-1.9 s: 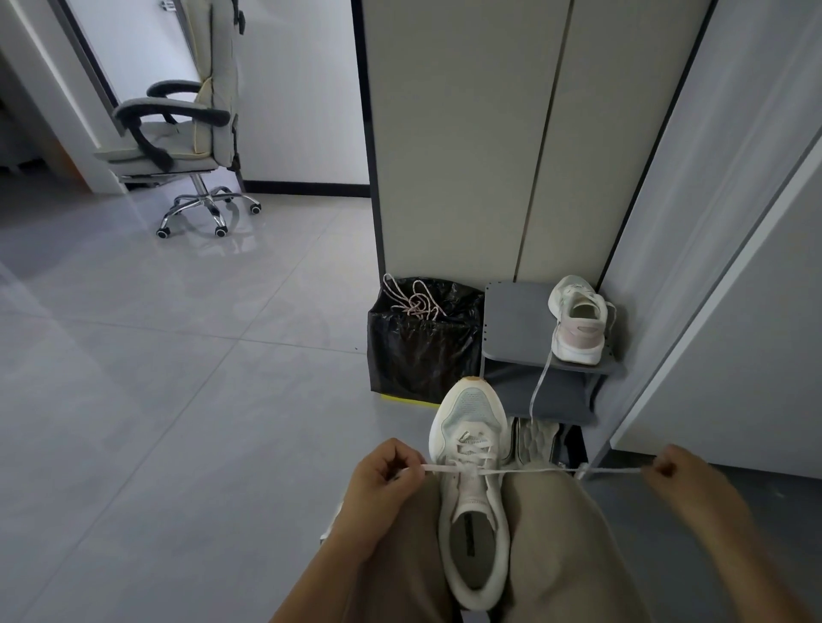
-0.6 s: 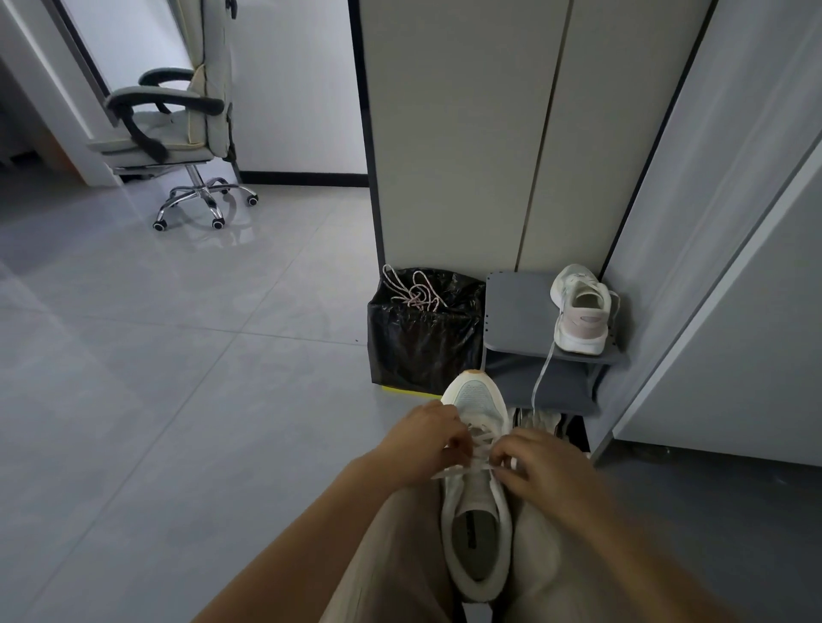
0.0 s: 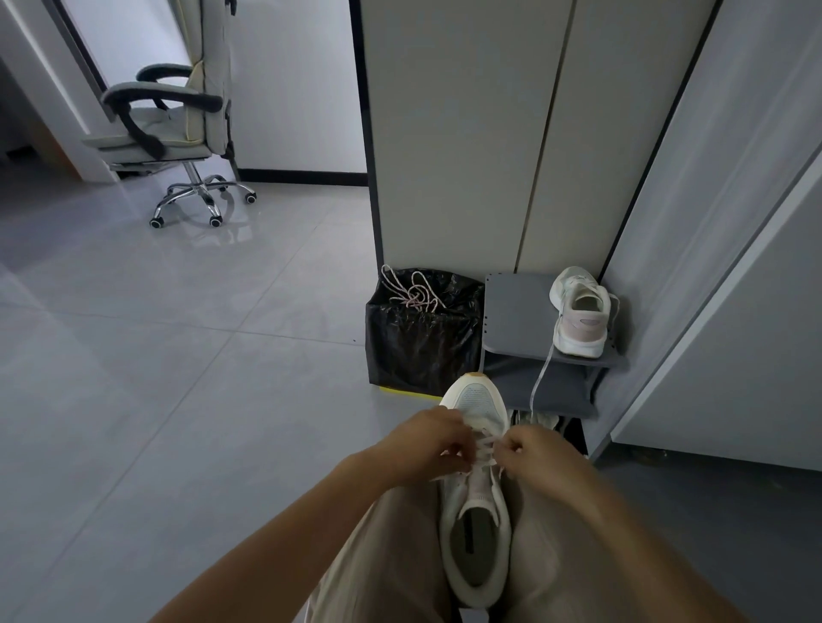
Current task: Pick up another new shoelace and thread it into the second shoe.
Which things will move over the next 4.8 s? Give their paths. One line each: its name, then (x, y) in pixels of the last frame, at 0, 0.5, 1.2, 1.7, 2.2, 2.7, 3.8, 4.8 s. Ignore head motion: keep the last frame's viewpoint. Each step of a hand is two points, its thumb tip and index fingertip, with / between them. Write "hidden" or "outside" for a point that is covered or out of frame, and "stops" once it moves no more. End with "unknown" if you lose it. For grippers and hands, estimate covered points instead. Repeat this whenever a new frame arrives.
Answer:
white shoelace: (483, 453) (478, 456) (477, 452) (478, 460) (467, 456) (487, 449) (524, 428) (466, 450)
left hand: (469, 455)/(469, 448) (466, 448)/(467, 446) (466, 446)/(471, 443) (467, 470)/(471, 449) (442, 417)/(449, 406) (320, 403)/(325, 404) (467, 487)/(460, 474) (438, 476)/(458, 462)
right hand: (491, 448)/(502, 467) (480, 457)/(486, 473) (474, 457)/(474, 453) (490, 462)/(503, 479) (456, 433)/(453, 410) (530, 423)/(524, 426) (667, 323)/(663, 325) (458, 494)/(472, 491)

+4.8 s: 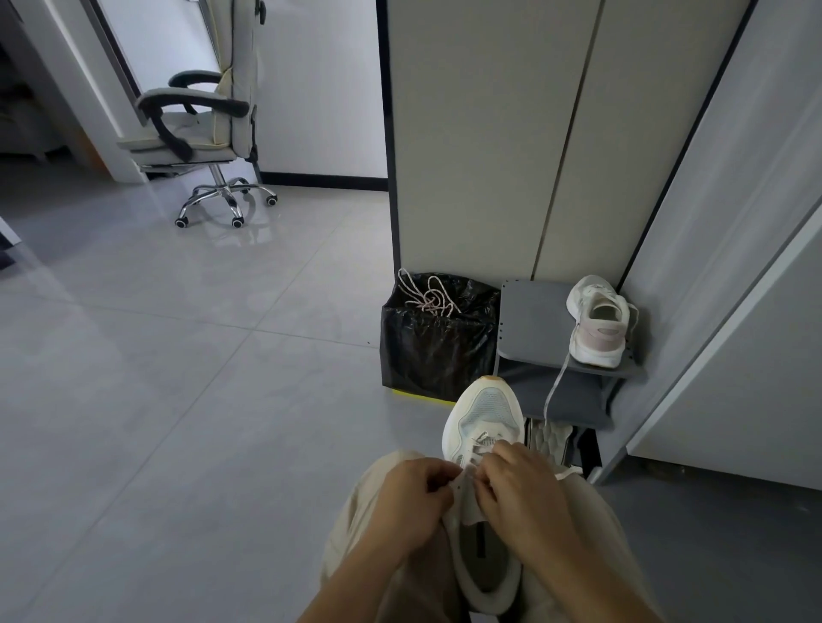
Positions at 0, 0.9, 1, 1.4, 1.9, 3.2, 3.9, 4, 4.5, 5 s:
white shoelace: (479, 453) (481, 465) (488, 465) (485, 464) (491, 461) (498, 454) (484, 443) (488, 434) (486, 444) (489, 449)
left hand: (451, 478)/(471, 466) (262, 460)/(259, 445) (361, 453)/(370, 420) (397, 469)/(403, 482) (450, 464)/(467, 442) (483, 441)/(480, 414) (425, 430)/(420, 388) (493, 436)/(499, 392) (481, 447)/(479, 387) (489, 453)/(492, 455)
right hand: (470, 497)/(484, 495) (523, 457)/(509, 441) (517, 464)/(506, 451) (514, 482)/(520, 481) (516, 462)/(523, 473) (539, 425)/(534, 424) (528, 417)/(521, 421) (487, 416)/(486, 419) (483, 426)/(487, 430) (479, 432)/(490, 427)

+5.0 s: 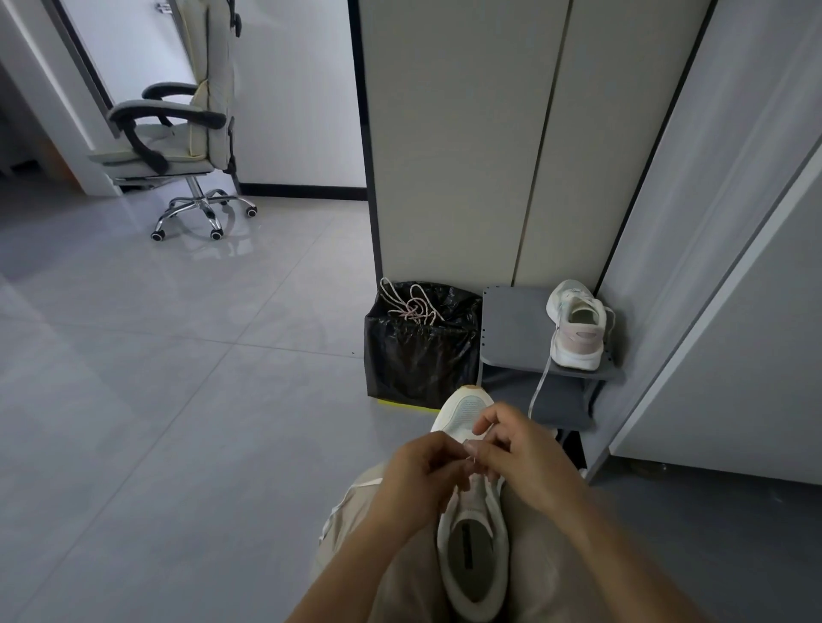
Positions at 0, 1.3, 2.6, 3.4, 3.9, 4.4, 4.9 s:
white shoelace: (473, 457) (479, 459) (469, 473) (471, 468) (472, 469) (499, 463) (511, 423)
left hand: (472, 461)/(475, 463) (494, 481)/(498, 478) (433, 474)/(442, 479) (444, 477)/(445, 483) (436, 484)/(442, 489) (512, 462)/(501, 458) (548, 489)/(538, 470)
right hand: (462, 441)/(473, 436) (500, 491)/(492, 496) (501, 479)/(500, 484) (490, 487)/(490, 492) (522, 481)/(523, 485) (497, 450)/(496, 449) (511, 388)/(509, 396)

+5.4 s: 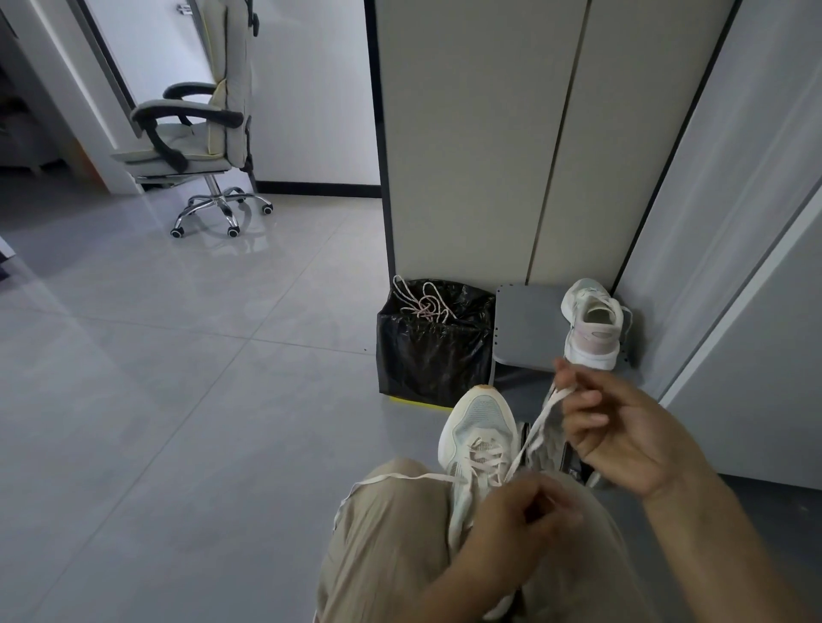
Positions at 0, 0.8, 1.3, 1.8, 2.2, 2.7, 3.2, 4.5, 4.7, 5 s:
white shoelace: (510, 460) (496, 460) (479, 459) (480, 459) (478, 454) (481, 454) (464, 470) (486, 462) stops
left hand: (566, 511)/(565, 502) (444, 460)/(445, 474) (469, 457)/(457, 455) (461, 487)/(469, 488) (448, 493)/(460, 482) (452, 492)/(460, 483) (335, 455)/(340, 458) (459, 457)/(467, 474) (451, 430)/(462, 434) (471, 399)/(472, 391)
right hand: (614, 385)/(559, 360) (584, 447)/(591, 448) (479, 468)/(474, 466) (474, 470)/(472, 473) (464, 485)/(473, 495) (464, 489)/(470, 503) (487, 481)/(473, 440) (491, 489)/(504, 472) (504, 489)/(513, 469) (505, 470)/(497, 461)

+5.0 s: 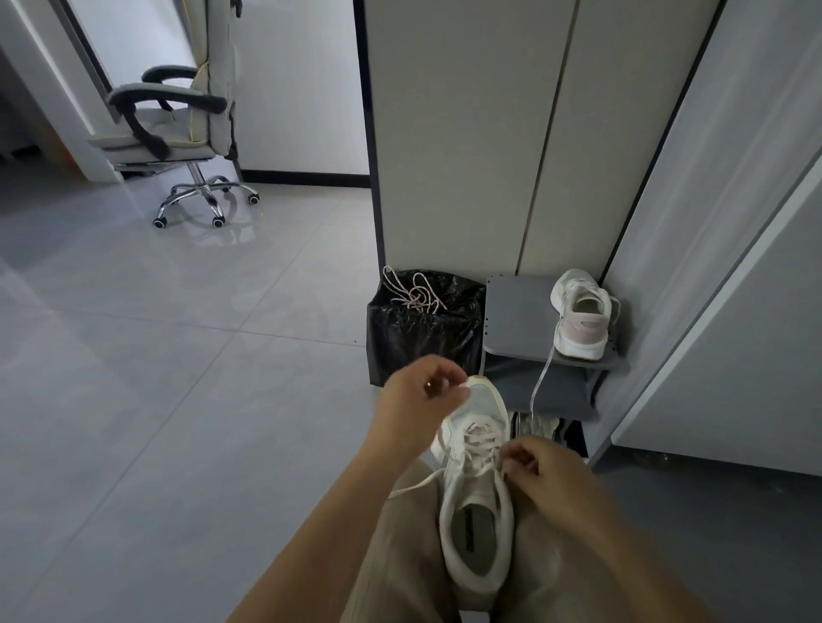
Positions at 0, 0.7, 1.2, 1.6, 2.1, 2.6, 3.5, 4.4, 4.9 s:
white shoelace: (477, 450) (478, 450) (480, 436) (481, 430) (474, 431) (473, 439) (461, 446) stops
left hand: (463, 388)/(464, 380) (466, 442)/(469, 454) (436, 373)/(445, 369) (446, 457)/(447, 458) (439, 441)/(445, 401) (419, 427)/(424, 429) (479, 471)/(481, 469) (490, 470)/(491, 473) (499, 475)/(499, 473)
right hand: (496, 458)/(489, 449) (486, 452)/(480, 452) (503, 400)/(496, 401) (537, 389)/(524, 401) (492, 412)/(485, 423) (498, 424)/(491, 433) (502, 476)/(494, 474) (501, 476)/(495, 476) (510, 473)/(502, 477)

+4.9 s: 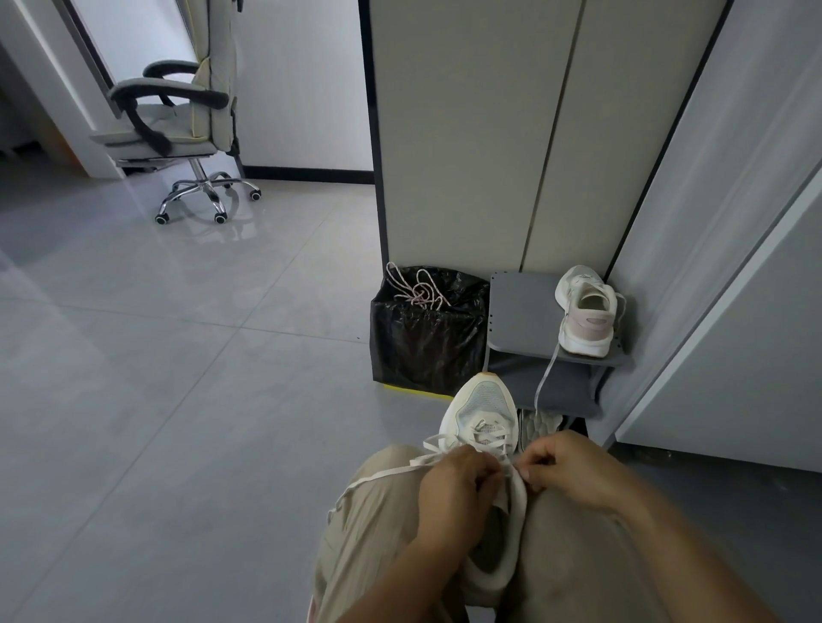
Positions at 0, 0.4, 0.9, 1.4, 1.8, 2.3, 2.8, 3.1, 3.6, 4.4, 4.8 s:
white shoelace: (469, 441) (471, 441) (490, 451) (484, 456) (483, 451) (477, 457) (494, 442) (490, 441) (486, 449) (491, 443) (490, 459)
left hand: (506, 472)/(505, 470) (511, 470)/(509, 464) (423, 447)/(429, 441) (437, 461)/(440, 470) (455, 452)/(450, 451) (460, 472)/(464, 453) (496, 482)/(495, 493) (488, 482)/(487, 487) (474, 467)/(466, 457) (488, 484)/(488, 486) (445, 454)/(451, 466)
right hand: (517, 470)/(509, 474) (506, 466)/(505, 468) (680, 452)/(691, 461) (596, 466)/(600, 480) (524, 454)/(507, 430) (495, 475)/(498, 477) (503, 474)/(501, 469) (515, 496)/(512, 494) (486, 482)/(493, 456) (491, 497)/(505, 488) (570, 448)/(572, 458)

